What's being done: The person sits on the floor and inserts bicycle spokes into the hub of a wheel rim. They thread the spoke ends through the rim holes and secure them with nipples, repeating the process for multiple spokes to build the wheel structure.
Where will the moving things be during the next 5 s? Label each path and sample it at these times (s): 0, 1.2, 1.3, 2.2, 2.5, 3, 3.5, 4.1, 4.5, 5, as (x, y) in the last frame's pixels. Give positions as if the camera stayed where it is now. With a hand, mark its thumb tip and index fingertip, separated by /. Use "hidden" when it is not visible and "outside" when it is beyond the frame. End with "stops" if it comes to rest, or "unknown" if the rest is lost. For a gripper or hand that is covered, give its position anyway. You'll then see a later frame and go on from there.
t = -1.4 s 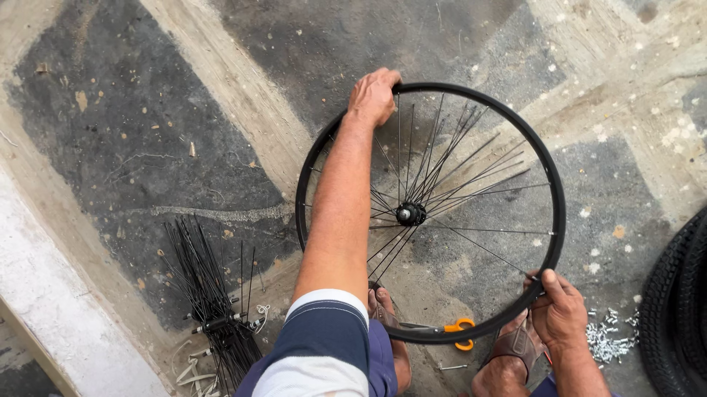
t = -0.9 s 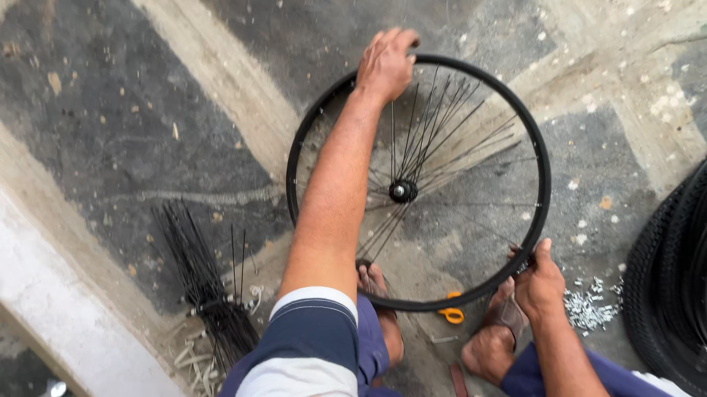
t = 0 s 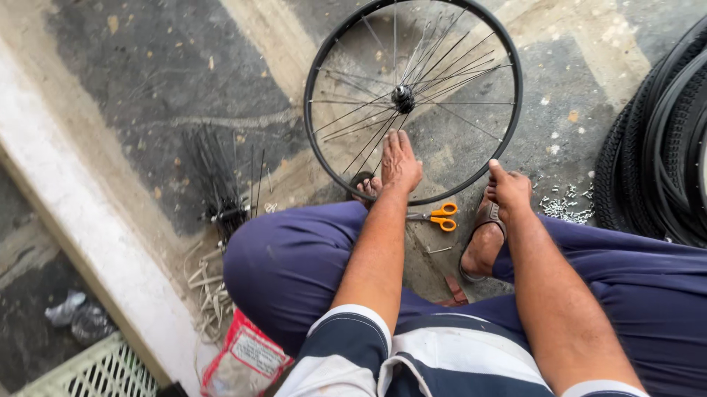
thin black spoke: hidden hidden hidden hidden hidden (394, 106) (392, 117) (431, 130) (443, 133) (455, 135)
left hand: (420, 159)/(399, 127) (430, 136)/(420, 134) (429, 135)/(420, 136) (387, 125)/(382, 121) (397, 130)/(392, 129) (391, 100)/(395, 104) (380, 107)/(378, 104) (473, 148)/(469, 151) (487, 151)/(489, 158) (503, 148)/(508, 157)
right hand: (493, 159)/(494, 175) (482, 159)/(485, 175) (483, 158)/(486, 173) (490, 153)/(493, 170) (490, 155)/(488, 175) (487, 168)/(484, 185) (485, 167)/(483, 185) (469, 164)/(474, 176) (525, 166)/(521, 159) (535, 168)/(541, 163)

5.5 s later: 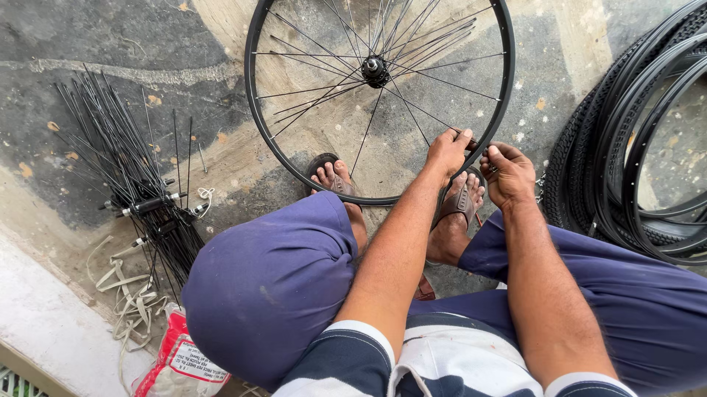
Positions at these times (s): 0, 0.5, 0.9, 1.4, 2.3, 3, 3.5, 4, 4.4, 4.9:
thin black spoke: (423, 110) (421, 110) (420, 111) (420, 112) (420, 109) (413, 113) (413, 112) (413, 113) (414, 111) (404, 106)
left hand: (470, 129)/(471, 139) (468, 129)/(470, 140) (467, 128)/(468, 139) (465, 130)/(466, 140) (476, 135)/(470, 137) (471, 132)/(458, 137) (469, 133)/(455, 139) (469, 135)/(461, 140) (471, 130)/(453, 143) (470, 143)/(468, 137)
right hand: (491, 149)/(491, 146) (483, 149)/(485, 142) (477, 152)/(478, 145) (476, 150)/(481, 142) (479, 145)/(478, 139) (486, 146)/(483, 141) (483, 147)/(481, 145) (481, 145)/(480, 148) (475, 144)/(471, 139) (475, 144)/(472, 139)

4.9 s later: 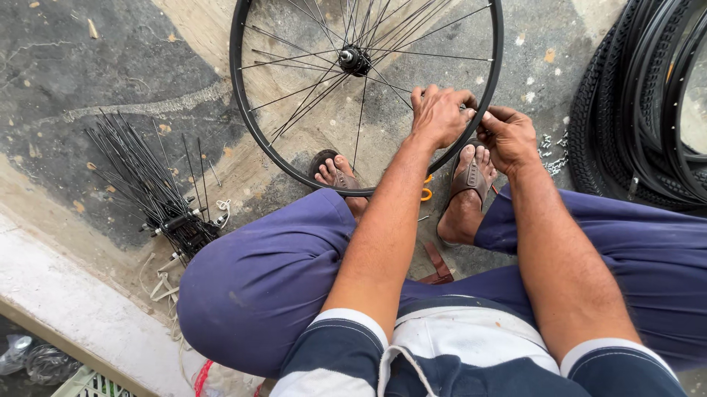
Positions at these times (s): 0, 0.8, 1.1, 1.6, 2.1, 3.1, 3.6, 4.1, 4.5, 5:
black bicycle wheel rim with hub and spokes: (363, 63) (363, 57) (369, 54) (376, 52) stops
thin black spoke: (398, 88) (398, 91) (410, 91) (427, 83) (429, 81) (425, 80) (419, 78) (417, 80) (412, 77) (411, 75)
left hand: (472, 114)/(471, 108) (441, 103)/(443, 111) (450, 129)/(448, 125) (470, 119)/(469, 116) (471, 119)/(467, 117) (468, 120)/(466, 121) (474, 118)/(457, 108) (470, 119)/(448, 112) (462, 128)/(466, 122) (464, 127)/(461, 127)
right hand: (481, 113)/(478, 109) (482, 103)/(479, 101) (494, 99)/(497, 99) (495, 130)/(494, 123) (480, 138)/(481, 133) (478, 134)/(483, 129) (477, 135)/(477, 127) stops

